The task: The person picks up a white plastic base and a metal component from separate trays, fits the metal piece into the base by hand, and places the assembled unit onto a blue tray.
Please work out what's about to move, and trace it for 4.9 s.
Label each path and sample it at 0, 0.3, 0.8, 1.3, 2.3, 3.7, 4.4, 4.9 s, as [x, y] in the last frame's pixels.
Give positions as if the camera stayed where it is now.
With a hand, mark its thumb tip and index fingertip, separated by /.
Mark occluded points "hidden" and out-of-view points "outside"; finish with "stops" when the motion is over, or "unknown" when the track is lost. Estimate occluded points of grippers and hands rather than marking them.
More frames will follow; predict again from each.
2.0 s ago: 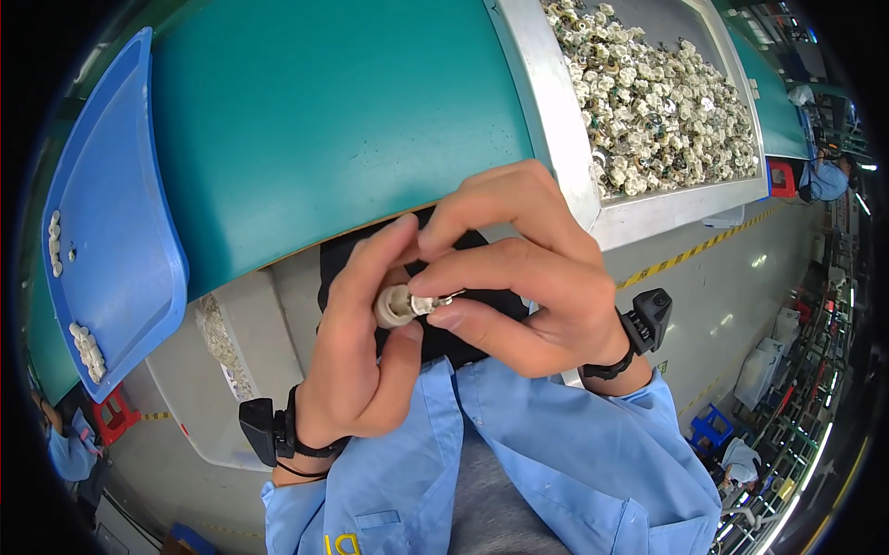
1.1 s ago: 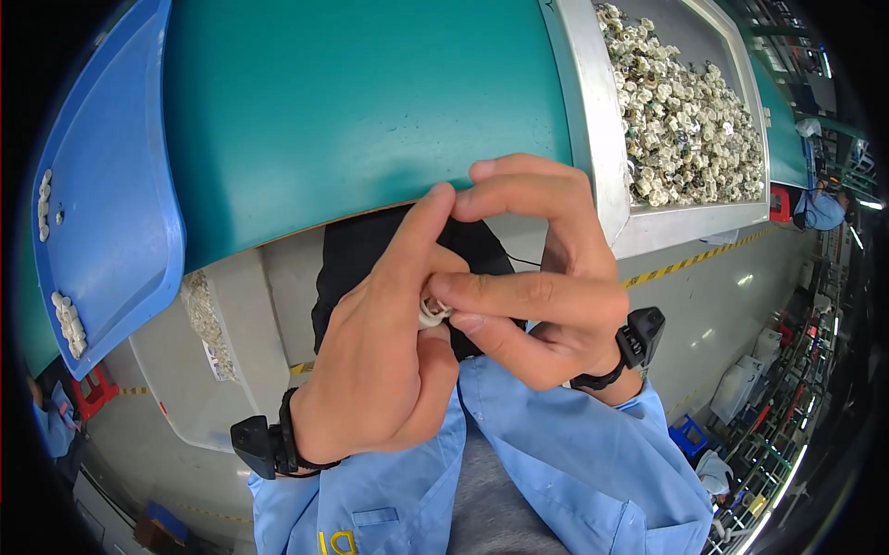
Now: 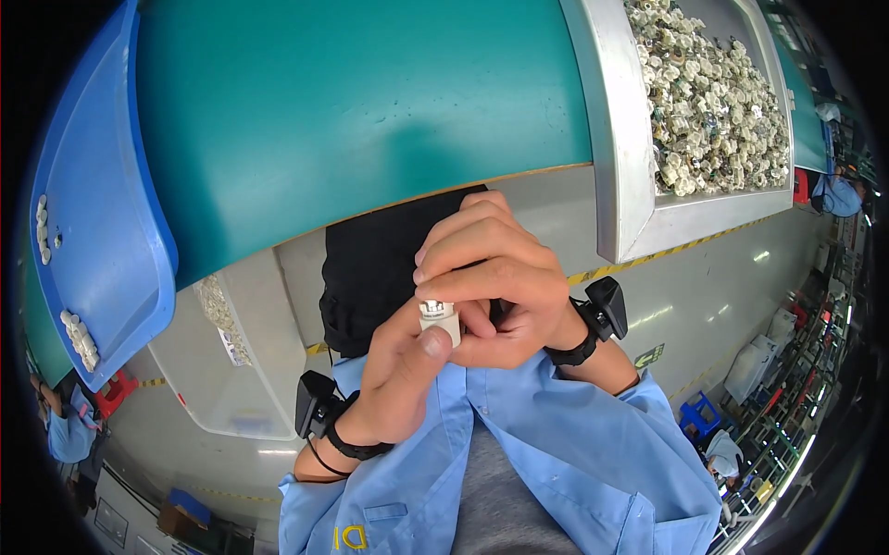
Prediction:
white plastic base: [440, 327] [420, 286] [406, 242] [395, 244] [443, 219] [432, 439] [454, 418] [431, 400]
metal and plastic contact component: [435, 307] [412, 264] [398, 225] [391, 233] [447, 206] [424, 429] [446, 410] [424, 390]
left hand: [430, 332]/[482, 323] [397, 288]/[453, 288] [385, 238]/[435, 248] [385, 244]/[425, 234] [439, 225]/[467, 191] [404, 457]/[461, 431] [457, 444]/[482, 372] [434, 426]/[457, 331]
right hand: [433, 337]/[427, 292] [415, 305]/[409, 243] [401, 271]/[401, 201] [392, 267]/[388, 205] [450, 226]/[441, 193] [398, 444]/[366, 420] [442, 431]/[412, 366] [436, 390]/[403, 349]

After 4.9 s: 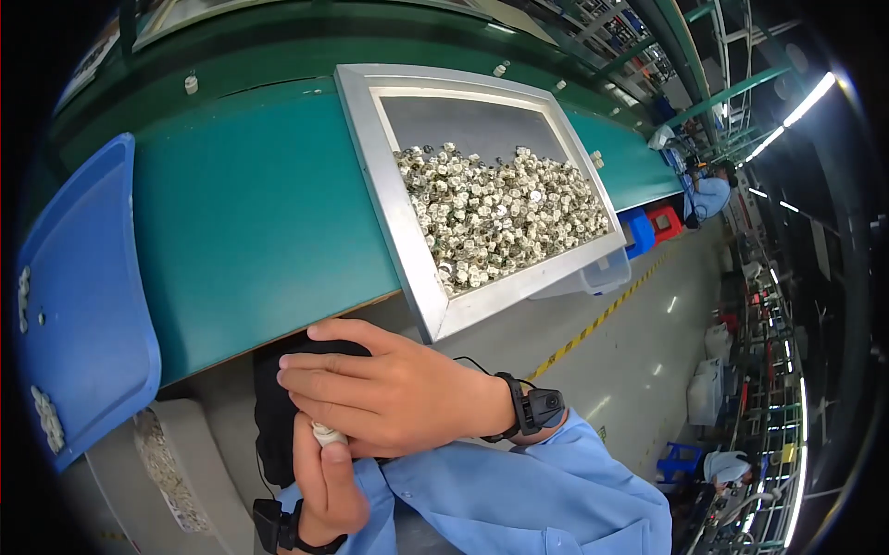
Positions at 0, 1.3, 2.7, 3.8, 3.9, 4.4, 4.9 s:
white plastic base: hidden hidden hidden [294, 379] [361, 378] [344, 377] [331, 377]
metal and plastic contact component: hidden hidden hidden [453, 277] [428, 343] [387, 407] [362, 354]
left hand: [333, 447]/[340, 396] [246, 419]/[308, 405] unknown
right hand: [332, 429]/[304, 392] [428, 56]/[439, 52] [484, 168]/[480, 164] [455, 287]/[460, 241] [431, 345]/[440, 279] [404, 403]/[396, 398] [377, 368]/[381, 357]

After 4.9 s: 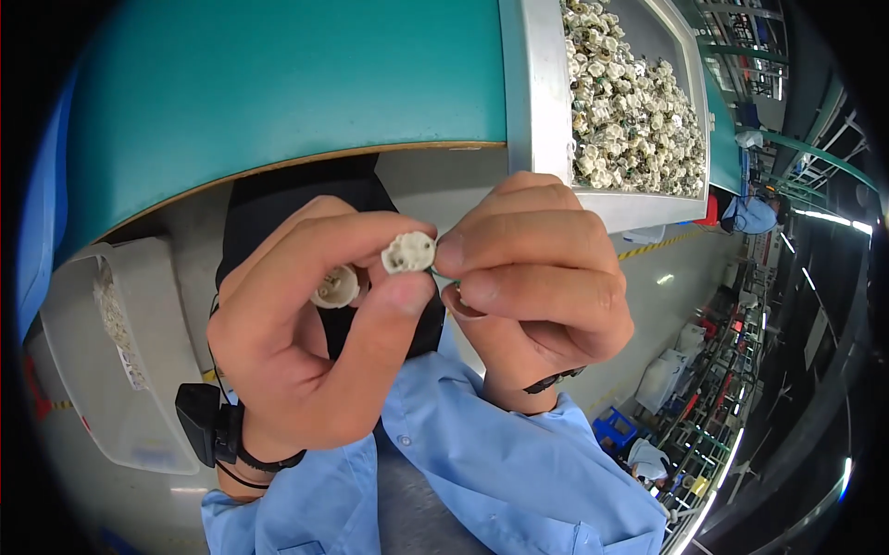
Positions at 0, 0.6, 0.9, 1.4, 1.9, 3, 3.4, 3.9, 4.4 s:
white plastic base: [335, 286] [342, 320] [346, 334] [337, 335] [341, 361] [366, 389] [377, 398] [376, 402] [371, 392]
metal and plastic contact component: [413, 254] [419, 303] [422, 343] [406, 346] [366, 378] [385, 400] [398, 409] stops
left hand: [403, 280]/[396, 249] [406, 319]/[388, 293] [413, 364]/[393, 327] [375, 376]/[388, 329] [347, 453]/[341, 328] [339, 413]/[350, 407] [347, 417]/[364, 411] [351, 427]/[357, 425] [350, 417]/[368, 415]
right hand: [433, 289]/[467, 283] [434, 316]/[427, 259] [437, 369]/[417, 314] [425, 364]/[417, 328] [370, 374]/[371, 358] [388, 399]/[382, 380] [399, 405]/[399, 387] [389, 417]/[398, 386] [395, 397]/[397, 394]

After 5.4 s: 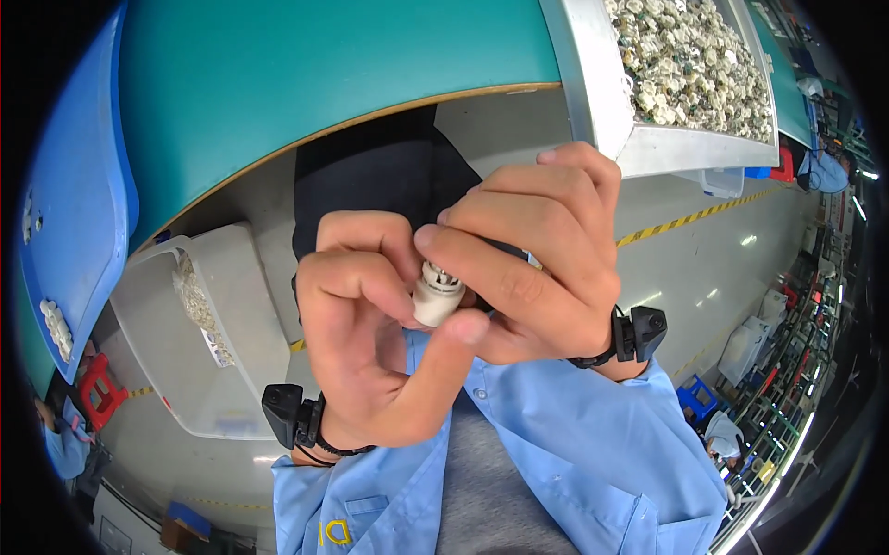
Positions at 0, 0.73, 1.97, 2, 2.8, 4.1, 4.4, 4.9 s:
white plastic base: [435, 302] [427, 285] [377, 170] [376, 171] [367, 186] [389, 181] [377, 182] [408, 340]
metal and plastic contact component: [442, 276] [428, 265] [372, 160] [371, 163] hidden [387, 182] [371, 163] [393, 305]
left hand: [472, 317]/[415, 274] [409, 301]/[474, 257] [312, 178]/[404, 179] [310, 177]/[402, 178] [324, 187]/[392, 186] [356, 168]/[419, 204] [344, 181]/[410, 203] [372, 368]/[462, 344]
right hand: [437, 287]/[437, 236] [423, 273]/[414, 229] [360, 205]/[392, 139] [358, 205]/[391, 141] [363, 220]/[376, 167] [367, 214]/[392, 155] [378, 216]/[397, 153] [471, 403]/[534, 361]

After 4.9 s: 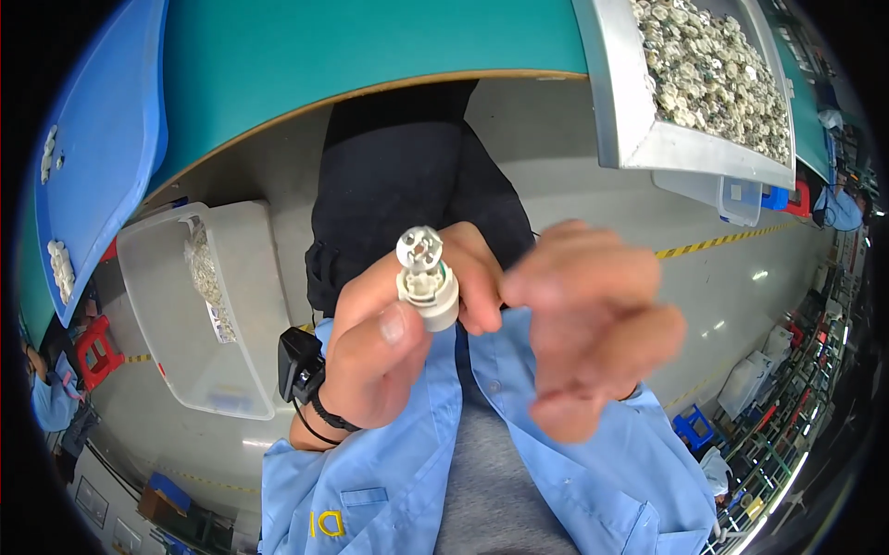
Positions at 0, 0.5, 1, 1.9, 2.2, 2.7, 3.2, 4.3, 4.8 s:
white plastic base: [432, 301] [482, 346] [495, 329] [400, 162] [393, 138] [393, 140] [396, 136] [690, 290] hidden
metal and plastic contact component: [421, 261] [481, 284] [502, 286] [384, 143] [381, 120] [382, 124] [387, 124] hidden hidden
left hand: [392, 322]/[486, 316] [439, 363]/[521, 350] [461, 337]/[532, 337] [369, 154]/[432, 170] [352, 136]/[418, 127] [334, 151]/[423, 111] [363, 121]/[419, 105] [261, 495]/[445, 394] unknown
right hand: [490, 382]/[567, 335] [509, 401]/[598, 365] [535, 360]/[605, 340] [416, 182]/[419, 138] [404, 160]/[417, 113] [403, 166]/[420, 113] [402, 159]/[420, 111] [686, 289]/[687, 225] unknown

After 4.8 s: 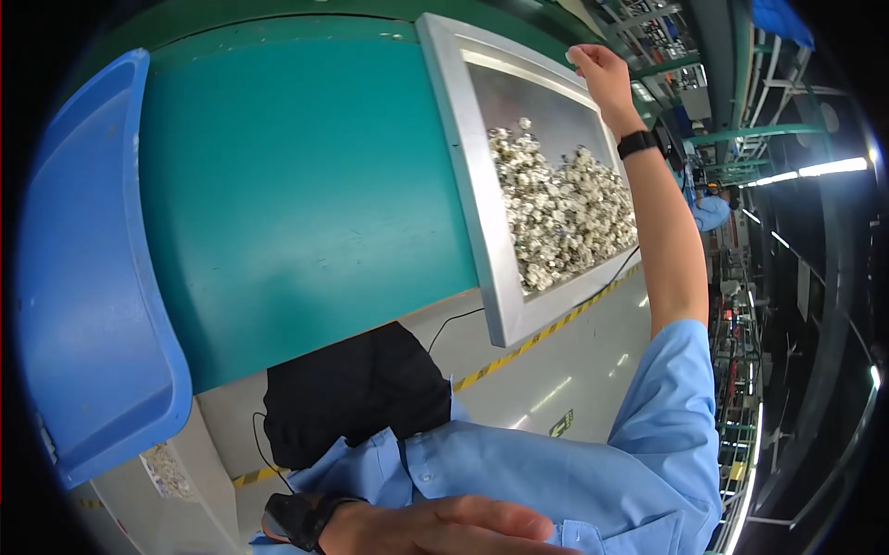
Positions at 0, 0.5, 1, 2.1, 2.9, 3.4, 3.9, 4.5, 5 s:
white plastic base: hidden hidden hidden hidden [324, 463] [408, 398] [381, 412] [388, 419] [401, 417]
metal and plastic contact component: hidden hidden hidden hidden [550, 302] [468, 383] [415, 394] [430, 422] [452, 431]
right hand: [573, 48]/[572, 49] [535, 27]/[537, 26] [565, 78]/[574, 59] [553, 147]/[547, 137] [561, 300]/[562, 283] [472, 384]/[479, 369] [433, 386]/[442, 372] [449, 431]/[413, 391] [459, 445]/[442, 420]

